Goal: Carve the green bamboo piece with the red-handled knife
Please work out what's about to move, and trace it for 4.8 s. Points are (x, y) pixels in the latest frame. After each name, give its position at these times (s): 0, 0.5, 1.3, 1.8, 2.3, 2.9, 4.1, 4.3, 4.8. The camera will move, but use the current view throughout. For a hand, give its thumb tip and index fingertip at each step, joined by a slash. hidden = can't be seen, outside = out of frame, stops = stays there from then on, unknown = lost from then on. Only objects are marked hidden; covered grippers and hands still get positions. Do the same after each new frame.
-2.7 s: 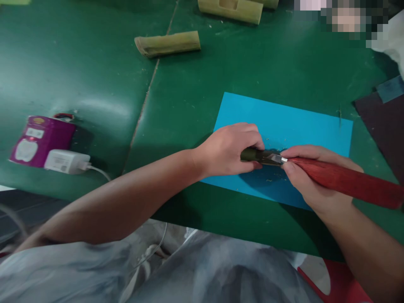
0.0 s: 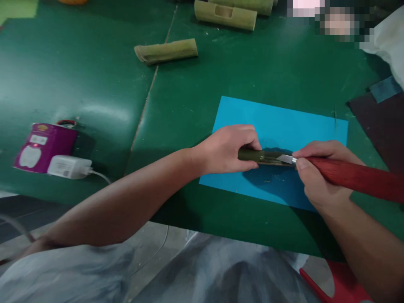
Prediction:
red-handled carving knife: (348, 175) (335, 176) (339, 180) (348, 180) (340, 179) (330, 177) (234, 119) (229, 99) (242, 133)
narrow dark green bamboo piece: (271, 157) (271, 158) (271, 156) (270, 156) (270, 158) (278, 148) (274, 149) (271, 151) (269, 158)
left hand: (253, 161)/(254, 154) (253, 161)/(253, 156) (251, 161)/(251, 155) (252, 161)/(252, 155) (253, 161)/(255, 154) (263, 150)/(264, 141) (272, 148)/(275, 123) (256, 119)/(261, 102) (249, 142)/(256, 119)
right hand: (292, 156)/(293, 157) (280, 158)/(281, 155) (284, 158)/(289, 162) (291, 157)/(296, 162) unknown

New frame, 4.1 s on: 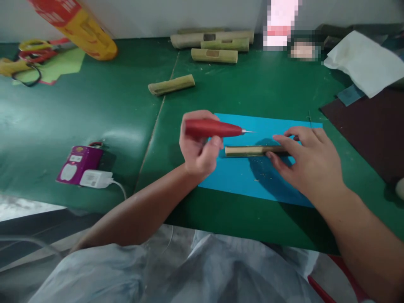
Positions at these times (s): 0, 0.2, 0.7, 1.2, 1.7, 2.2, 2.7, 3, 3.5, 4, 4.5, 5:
red-handled carving knife: (218, 130) (213, 116) (226, 140) (230, 153) stops
narrow dark green bamboo piece: (260, 151) (260, 154) (258, 160) stops
left hand: (246, 148)/(252, 130) (233, 128)/(241, 115) (230, 146)/(237, 128) (241, 168)/(249, 152) stops
right hand: (269, 151)/(271, 139) (271, 155)/(274, 149) (271, 163)/(270, 154) (270, 163)/(267, 153) (270, 163)/(266, 153) stops

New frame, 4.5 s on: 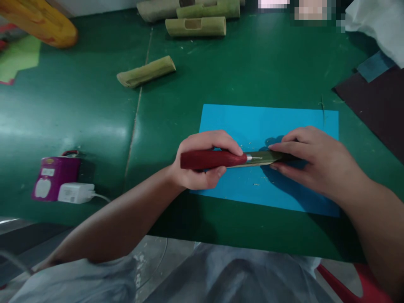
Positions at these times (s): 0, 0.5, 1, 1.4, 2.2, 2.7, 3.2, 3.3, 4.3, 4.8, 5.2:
left hand: (235, 178)/(243, 158) (234, 175)/(245, 158) (234, 175)/(243, 160) (235, 176)/(247, 161) (236, 179)/(243, 161) (247, 173)/(251, 160) (245, 173)/(254, 163) (245, 172)/(253, 162) (249, 163)/(253, 160) (251, 167)/(254, 164) (252, 168)/(257, 163)

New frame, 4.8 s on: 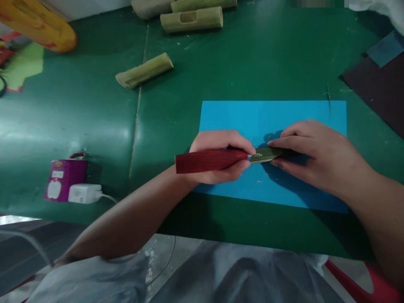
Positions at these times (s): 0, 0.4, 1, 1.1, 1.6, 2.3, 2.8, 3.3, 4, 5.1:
red-handled carving knife: (215, 160) (216, 157) (217, 156) (217, 158) (207, 160) (197, 151) (196, 150) (198, 148) (213, 153) (214, 151)
left hand: (252, 163)/(256, 160) (254, 165)/(259, 160) (254, 164)/(258, 161) (253, 164)/(258, 162) (246, 163)/(244, 162) (238, 152)/(236, 154) (236, 151)/(230, 153) (240, 150)/(239, 148) (251, 159)/(251, 155) (250, 158)/(254, 155)
right hand: (273, 159)/(264, 148) (273, 158)/(266, 148) (273, 158)/(265, 149) (273, 158)/(265, 149) (272, 158)/(265, 147) (269, 158)/(261, 147) (269, 157)/(262, 146) (269, 157)/(263, 145) (269, 159)/(263, 146) (254, 158)/(256, 153)

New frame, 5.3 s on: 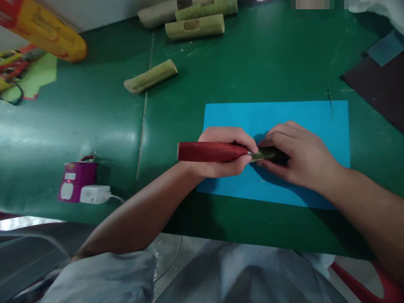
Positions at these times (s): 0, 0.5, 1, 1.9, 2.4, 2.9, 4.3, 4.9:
red-handled carving knife: (216, 152) (218, 151) (217, 149) (216, 149) (212, 152) (215, 146) (212, 141) (218, 147)
left hand: (254, 159)/(256, 157) (252, 157)/(257, 157) (255, 155)/(255, 154) (256, 156)/(255, 154) (251, 155)/(250, 158) (254, 153)/(255, 153) (252, 151)/(253, 151) (255, 156)/(258, 152)

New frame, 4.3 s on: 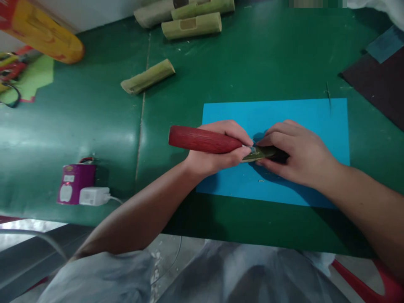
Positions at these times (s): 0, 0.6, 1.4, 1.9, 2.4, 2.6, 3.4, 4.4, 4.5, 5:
red-handled carving knife: (210, 141) (217, 147) (215, 148) (200, 145) (213, 148) (210, 150) (204, 154) (212, 161) stops
left hand: (251, 150)/(252, 151) (254, 155)/(256, 151) (252, 154)/(254, 153) (249, 151)/(243, 154) (253, 155)/(253, 152) (252, 154)/(247, 156) (246, 158)/(241, 160) (248, 159)/(242, 162) stops
right hand: (256, 159)/(257, 152) (256, 159)/(257, 152) (256, 158)/(258, 153) (256, 159)/(257, 151) (256, 158)/(257, 152) (256, 159)/(258, 152) outside unknown

